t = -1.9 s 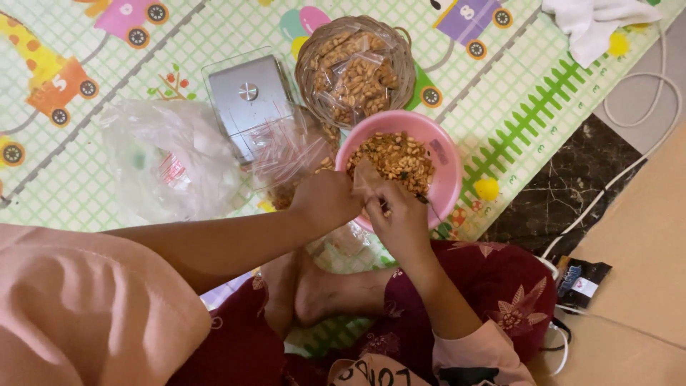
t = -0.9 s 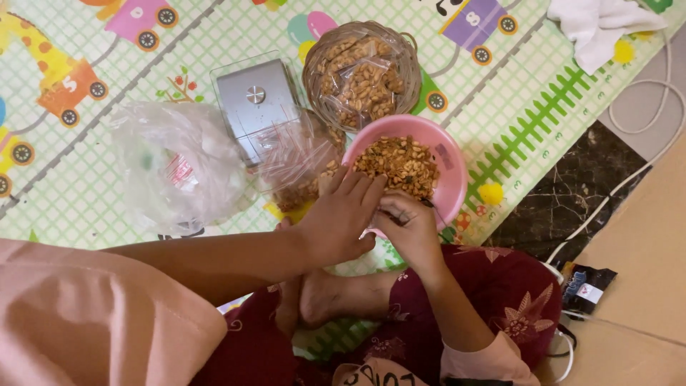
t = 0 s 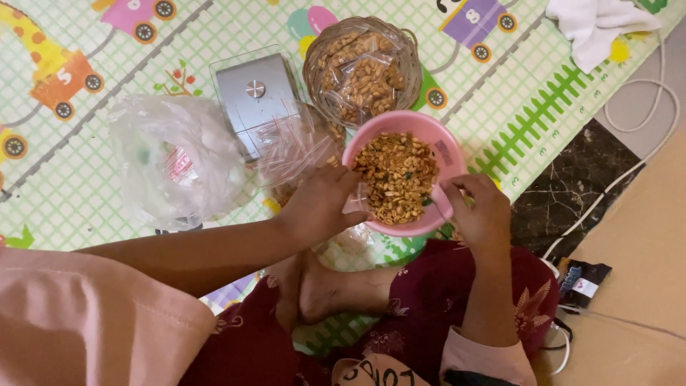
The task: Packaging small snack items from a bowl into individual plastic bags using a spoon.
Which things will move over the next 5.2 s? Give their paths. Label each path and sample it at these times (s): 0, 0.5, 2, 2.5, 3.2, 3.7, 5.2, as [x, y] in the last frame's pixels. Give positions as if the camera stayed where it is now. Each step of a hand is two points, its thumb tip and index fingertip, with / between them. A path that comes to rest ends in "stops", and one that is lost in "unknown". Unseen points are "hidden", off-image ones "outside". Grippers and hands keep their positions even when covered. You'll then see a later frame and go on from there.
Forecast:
metal spoon: [438, 197] [439, 191] [424, 163] [412, 157] [402, 162] [398, 163] [398, 167]
small clear zip bag: [357, 198] [350, 197] [346, 206] [345, 208] stops
left hand: [368, 219]/[355, 186] [361, 214]/[346, 189] [360, 223]/[341, 197] [358, 225]/[338, 201] [358, 225]/[338, 202] [357, 226]/[337, 203] [351, 228]/[334, 198]
right hand: [444, 186]/[450, 188] [438, 193]/[444, 191] [455, 158]/[441, 159] [438, 155]/[425, 155] [428, 162]/[417, 161] [423, 164]/[413, 164] [422, 159]/[412, 165]

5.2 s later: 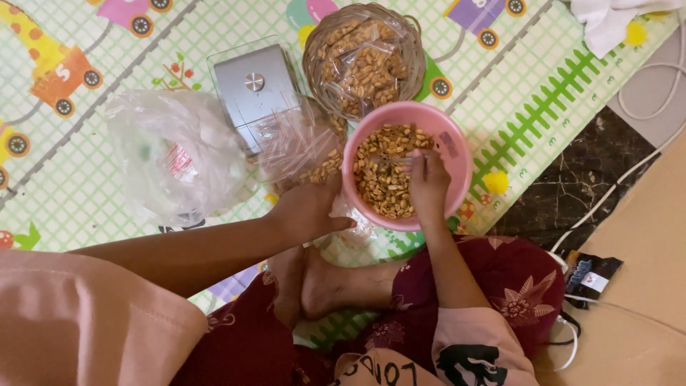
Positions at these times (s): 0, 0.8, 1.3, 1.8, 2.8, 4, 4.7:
metal spoon: [399, 161] [402, 161] [410, 167] [411, 169] [406, 169] [395, 188] [385, 183]
small clear zip bag: [342, 206] [340, 201] [355, 179] [357, 176] [358, 173] [368, 148] [384, 140]
left hand: [350, 224]/[334, 194] [350, 220]/[338, 184] [360, 197]/[350, 165] [366, 195]/[354, 162] [365, 192]/[353, 162] [382, 137]/[353, 128] [397, 119]/[372, 118]
right hand: [423, 152]/[413, 158] [435, 155]/[421, 158] [457, 155]/[440, 160] [445, 162]/[427, 165] [442, 163]/[423, 165] [413, 163]/[411, 156] [395, 168]/[406, 161]

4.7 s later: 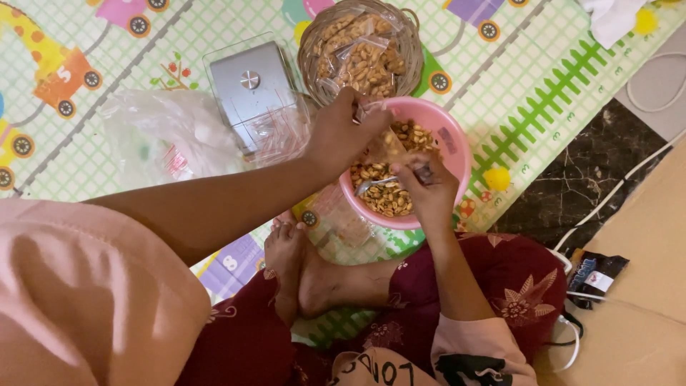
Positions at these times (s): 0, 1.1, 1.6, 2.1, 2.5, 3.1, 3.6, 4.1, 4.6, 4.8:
metal spoon: [384, 181] [397, 169] [394, 166] [403, 164] [421, 156] [385, 167] [391, 163] [396, 158] stops
small clear zip bag: [381, 137] [365, 134] [368, 140] [359, 148] [358, 153] [355, 156] [352, 158] stops
left hand: [393, 116]/[369, 115] [387, 116]/[356, 106] [375, 158]/[367, 124] [358, 169]/[361, 131] [355, 173]/[359, 138] [351, 175]/[357, 138] [346, 176]/[350, 141] [345, 176]/[347, 144] stops
right hand: [394, 165]/[405, 158] [423, 156]/[409, 162] [410, 154]/[399, 164] [443, 147]/[423, 160] [457, 145]/[440, 152] [397, 156]/[395, 165] [423, 147]/[409, 159] [423, 144]/[411, 154] [429, 145]/[412, 153] [430, 145]/[413, 153]

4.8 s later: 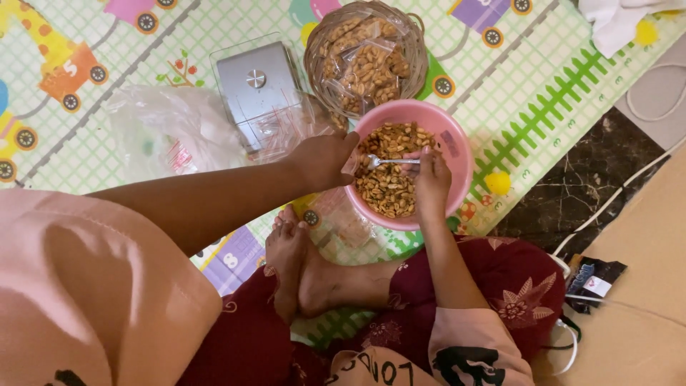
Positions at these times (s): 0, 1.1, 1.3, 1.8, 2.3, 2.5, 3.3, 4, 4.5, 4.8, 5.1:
metal spoon: [398, 161] [416, 165] [409, 167] [446, 165] [440, 179] stops
small clear zip bag: [353, 162] [361, 163] [363, 164] [360, 159] [375, 147] [382, 148] [432, 162] [441, 159] [439, 160] [428, 191] [404, 181]
left hand: [347, 179]/[349, 146] [355, 183]/[358, 148] [359, 184]/[360, 154] [366, 176]/[356, 144] [391, 167]/[370, 130] [402, 169]/[375, 134] unknown
right hand: [434, 149]/[416, 157] [463, 157]/[442, 165] [438, 167]/[426, 172] [475, 157]/[471, 151] [477, 175]/[492, 167] [427, 182]/[444, 153] [417, 174]/[417, 166] [423, 173]/[421, 163] [411, 179]/[421, 163] [403, 183]/[413, 174] [397, 205]/[403, 192]

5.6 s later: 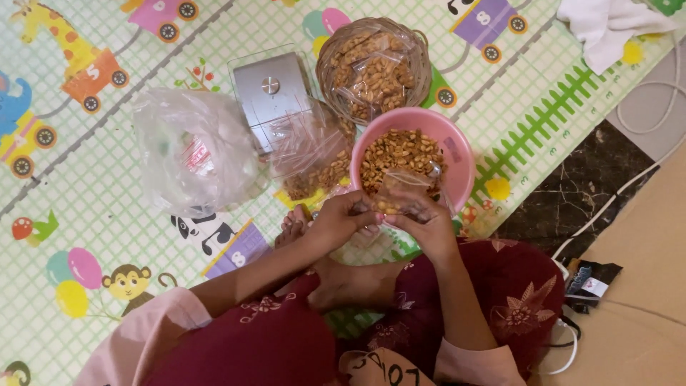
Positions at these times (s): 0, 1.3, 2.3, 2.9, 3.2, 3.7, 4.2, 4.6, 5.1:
metal spoon: [451, 176] [451, 176] [419, 180] [413, 179] [407, 186] [403, 185] [406, 185] [411, 182] [404, 198]
small clear zip bag: [401, 194] [341, 188] [341, 193] [339, 193] [339, 194] [339, 194] [338, 195] [341, 198] [352, 203]
left hand: [376, 217]/[374, 212] [358, 196]/[345, 170] [366, 203]/[343, 179] [364, 202]/[342, 180] [363, 202]/[342, 180] [364, 202]/[342, 180] [363, 199]/[341, 180] [366, 203]/[344, 186] [371, 219]/[355, 194]
right hand: [387, 220]/[393, 190] [400, 195]/[416, 182] [429, 170]/[426, 177] [416, 179]/[407, 179] [409, 180]/[399, 185] [413, 178]/[403, 183] [420, 179]/[409, 182] [434, 176]/[420, 179] [433, 191]/[414, 194]

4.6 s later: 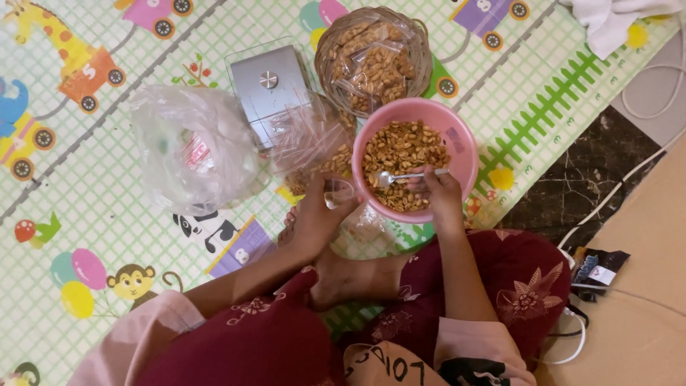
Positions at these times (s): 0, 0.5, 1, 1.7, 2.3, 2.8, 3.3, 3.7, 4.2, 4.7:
metal spoon: [408, 176] [404, 192] [422, 178] [419, 182] [419, 182] [419, 182] [454, 167] [453, 170] [451, 174] [413, 205]
small clear zip bag: [339, 193] [350, 198] [341, 194] [320, 186] [304, 182] hidden hidden hidden hidden hidden
left hand: [363, 198]/[341, 182] [369, 214]/[353, 189] [358, 201]/[337, 188] [339, 185]/[314, 175] [297, 188]/[299, 179] [295, 180]/[294, 159] [323, 212]/[324, 190] [327, 202]/[324, 203] [329, 197]/[322, 191] [341, 201]/[341, 190]
right hand: [432, 169]/[419, 172] [431, 185]/[413, 188] [448, 179]/[431, 177] [420, 178]/[420, 179] [421, 179]/[419, 179] [421, 179]/[420, 178] [460, 169]/[458, 168] [429, 179]/[429, 179] [465, 168]/[461, 171] [403, 234]/[404, 207]

